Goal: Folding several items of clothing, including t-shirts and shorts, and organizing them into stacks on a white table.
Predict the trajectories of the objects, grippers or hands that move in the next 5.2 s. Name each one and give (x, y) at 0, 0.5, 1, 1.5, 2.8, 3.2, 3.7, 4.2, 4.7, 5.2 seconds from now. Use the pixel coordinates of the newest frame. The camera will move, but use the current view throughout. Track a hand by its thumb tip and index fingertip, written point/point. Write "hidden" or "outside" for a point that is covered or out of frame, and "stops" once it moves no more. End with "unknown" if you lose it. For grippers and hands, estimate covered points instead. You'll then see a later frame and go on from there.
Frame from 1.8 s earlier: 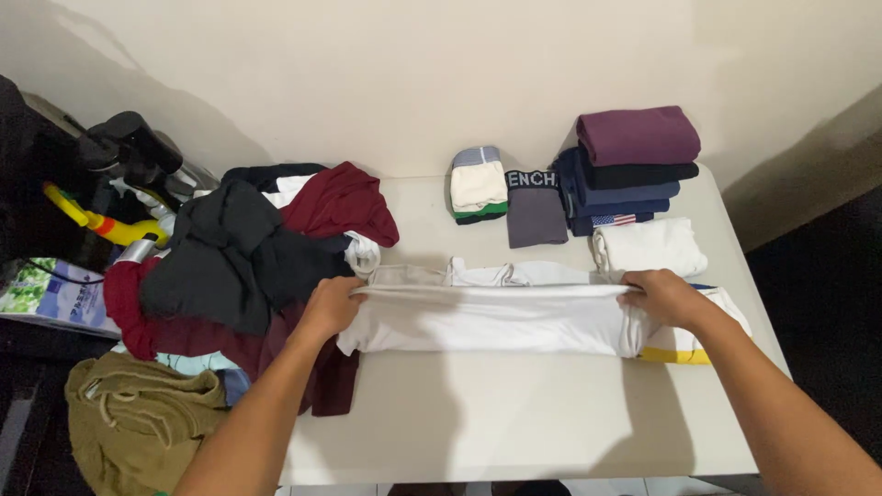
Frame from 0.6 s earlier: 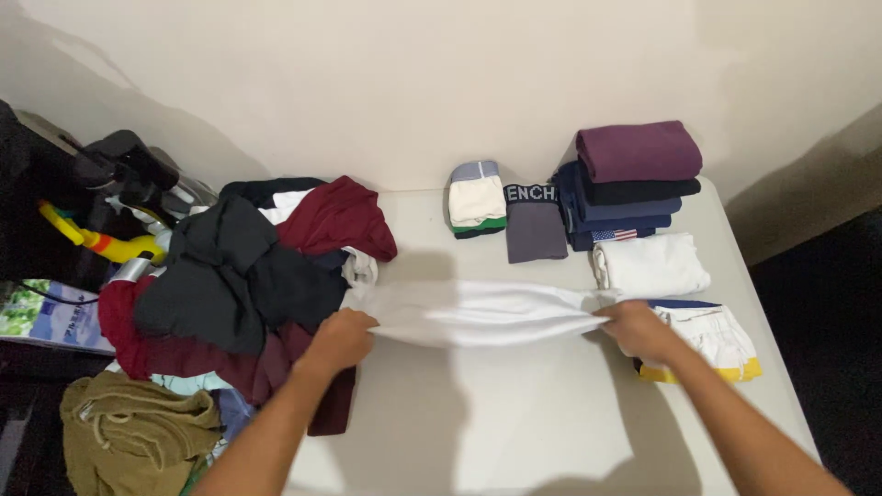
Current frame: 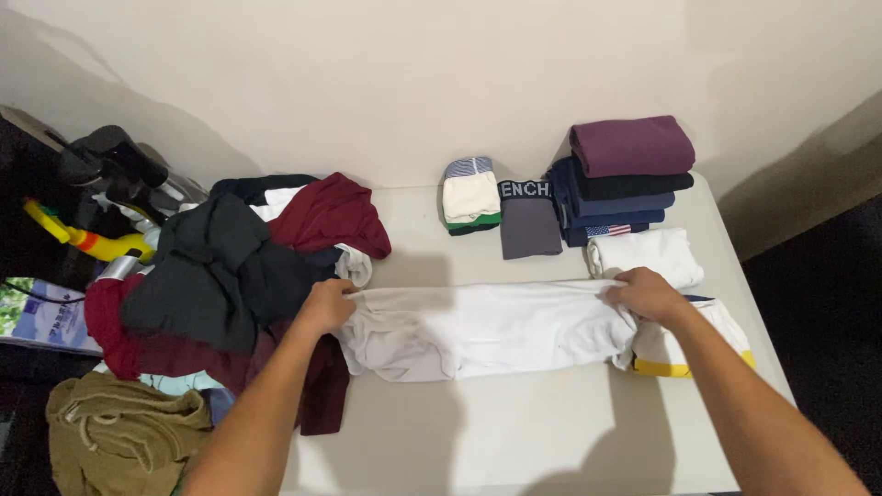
white t-shirt: (485, 329) (509, 317) (474, 322) (464, 317) (448, 321) (438, 320) (447, 318) (472, 316) (460, 322) (456, 322)
left hand: (351, 306)/(356, 295) (417, 347)/(426, 345) (485, 290)/(503, 300) (500, 329)/(499, 307) (452, 291)/(468, 289) (475, 329)/(468, 299) (488, 329)/(479, 297) (459, 303)/(462, 301) (451, 312)/(443, 302) (430, 320)/(427, 312)
right hand: (606, 299)/(615, 288) (633, 268)/(641, 270) (526, 284)/(523, 291) (525, 340)/(518, 307) (485, 321)/(477, 290) (475, 338)/(472, 302) (498, 316)/(509, 307) (492, 324)/(507, 288) (480, 333)/(470, 309) (479, 375)/(466, 356)

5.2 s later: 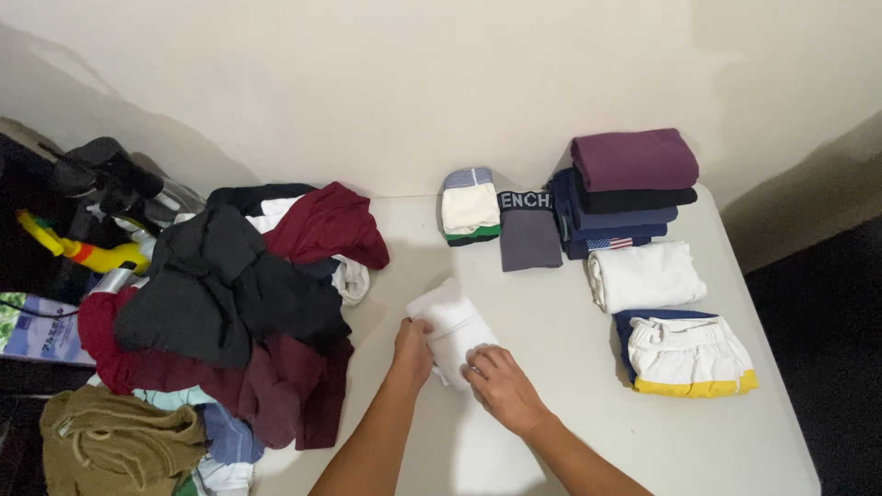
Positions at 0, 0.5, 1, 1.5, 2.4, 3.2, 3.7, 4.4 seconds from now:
white t-shirt: (453, 331) (459, 339) (457, 331) (447, 326) (450, 345) (447, 331) (440, 343) (527, 285)
left hand: (428, 327)/(425, 319) (454, 293)/(442, 277) (432, 283)/(421, 282) (404, 324)/(417, 337) (438, 293)/(428, 286) (401, 320)/(392, 311) (428, 329)/(404, 324) (510, 301)/(507, 288)
right hand: (477, 387)/(463, 368) (467, 392)/(457, 378) (482, 379)/(479, 374) (448, 370)/(449, 356) (496, 371)/(485, 350) (464, 399)/(462, 396) (444, 334)/(463, 311) (538, 290)/(529, 271)

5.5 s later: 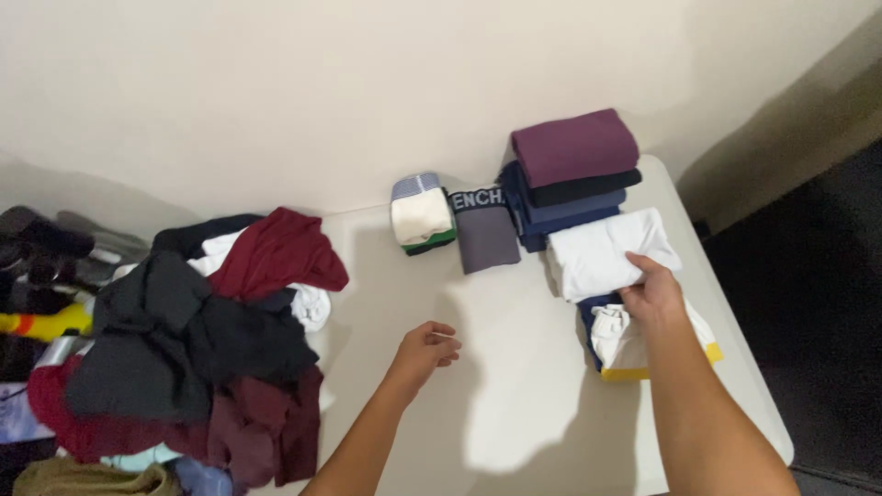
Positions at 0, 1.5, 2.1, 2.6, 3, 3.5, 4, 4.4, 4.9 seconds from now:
white t-shirt: (611, 252) (599, 237) stops
maroon t-shirt: (281, 255) (256, 251) (230, 273) (265, 239) (422, 252) (438, 298) (459, 307) (461, 282) (465, 292)
left hand: (454, 342)/(453, 334) (179, 408)/(148, 382) (183, 392)/(163, 362) (223, 312)/(164, 277) (293, 268)/(294, 272) (354, 274)/(371, 272) (386, 332)/(380, 314) (312, 274)/(320, 281) (311, 264)/(315, 269)
right hand: (628, 252)/(623, 246) (227, 307)/(177, 280) (150, 278)/(142, 271) (143, 229)/(157, 228) (382, 197)/(386, 196) (394, 381)/(390, 326) (423, 278)/(416, 292) (476, 222)/(478, 220) (472, 251)/(481, 263)

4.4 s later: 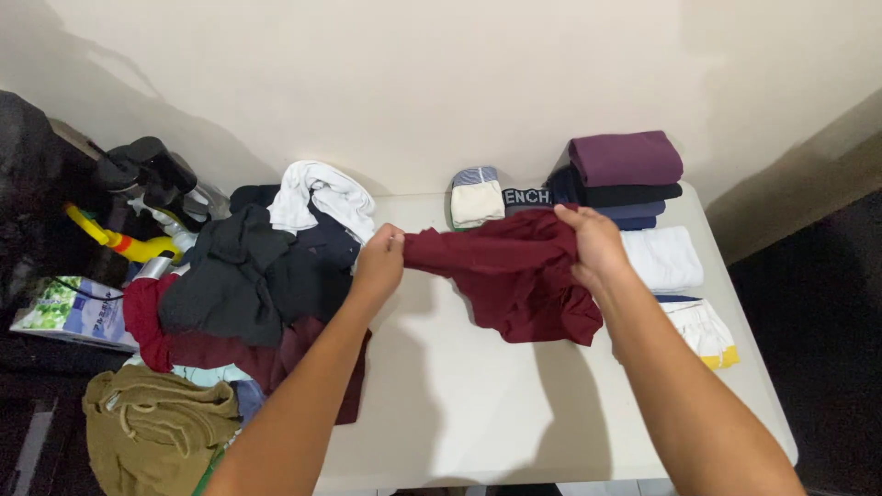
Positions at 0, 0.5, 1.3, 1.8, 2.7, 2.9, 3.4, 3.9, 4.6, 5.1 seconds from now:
maroon t-shirt: (517, 271) (520, 282) (507, 292) (492, 272) (489, 168) (503, 146) (510, 110) (511, 105) (474, 309) (477, 310)
left hand: (399, 233)/(403, 242) (401, 223)/(402, 229) (427, 246)/(442, 223) (399, 215)/(410, 215) (326, 150)/(328, 138) (300, 142)/(311, 123) (252, 75)/(250, 63) (250, 105)/(271, 65) (375, 416)/(383, 401) (411, 341)/(397, 311)
right hand: (564, 206)/(562, 207) (553, 234)/(557, 248) (482, 238)/(488, 230) (505, 247)/(505, 211) (678, 67)/(662, 81) (739, 16)/(716, 23) outside (776, 34)/(762, 48) (591, 402)/(574, 380) (563, 307)/(582, 299)

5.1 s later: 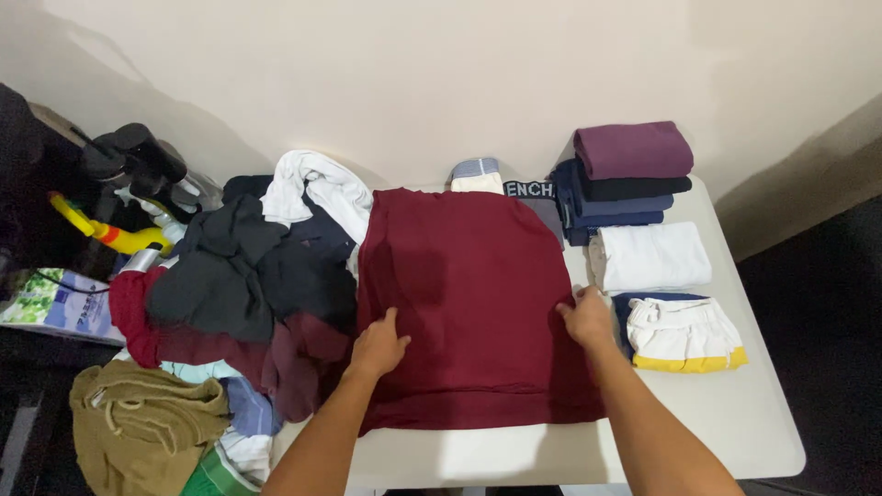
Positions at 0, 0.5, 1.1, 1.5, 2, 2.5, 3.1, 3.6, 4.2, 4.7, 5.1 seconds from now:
maroon t-shirt: (473, 309) (467, 322) (418, 311) (421, 321) (483, 332) (454, 298) (455, 292) (439, 277) (437, 274) (453, 244) (487, 196)
left hand: (406, 340)/(392, 310) (355, 344)/(355, 345) (470, 315)/(460, 318) (483, 305)/(494, 310) (446, 319)/(472, 291) (388, 307)/(389, 301) (382, 298)/(385, 295) (357, 273)/(371, 274) (360, 272)/(374, 273) (335, 228)/(351, 232) (328, 177)/(347, 176)
right hand: (560, 306)/(579, 297) (576, 353)/(571, 342) (473, 362)/(445, 337) (503, 336)/(492, 333) (570, 266)/(581, 266) (522, 273)/(533, 263) (534, 273)/(520, 267) (536, 279)/(531, 244) (500, 287)/(514, 272) (592, 190)/(592, 182) (654, 144)/(645, 146)

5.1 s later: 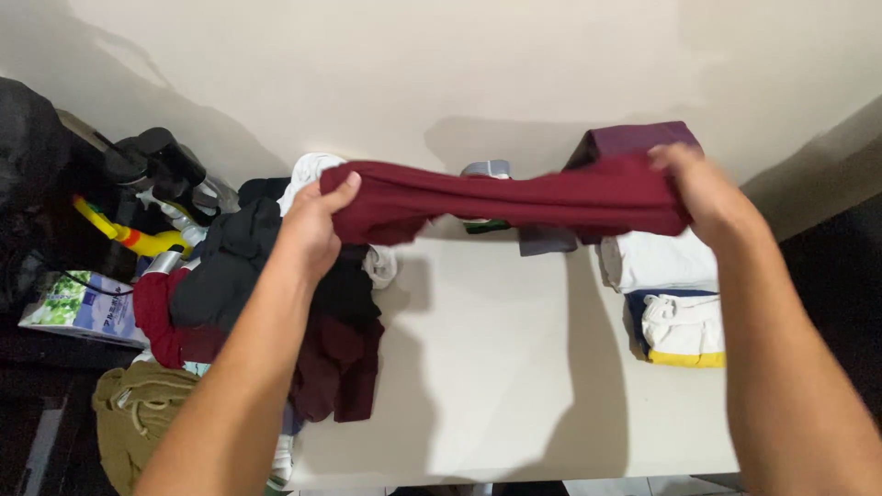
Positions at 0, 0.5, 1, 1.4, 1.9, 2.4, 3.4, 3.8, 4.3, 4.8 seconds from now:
maroon t-shirt: (503, 198) (515, 256) (514, 316) (527, 216) (498, 291) (493, 338) (490, 337) (492, 332) (486, 333) (481, 333)
left hand: (353, 177)/(370, 177) (385, 283)/(393, 280) (410, 309)/(411, 307) (379, 197)/(390, 191) (389, 350)/(384, 338) (414, 424)/(384, 426) (451, 258)/(443, 245) (482, 261)/(485, 242) (420, 291)/(406, 265) (413, 297)/(391, 267)
right hand: (663, 151)/(654, 153) (641, 258)/(627, 256) (665, 280)/(653, 273) (730, 159)/(722, 161) (618, 334)/(617, 333) (620, 390)/(621, 380) (533, 278)/(537, 273) (548, 271)/(558, 267) (572, 263)/(571, 251) (512, 304)/(520, 293)

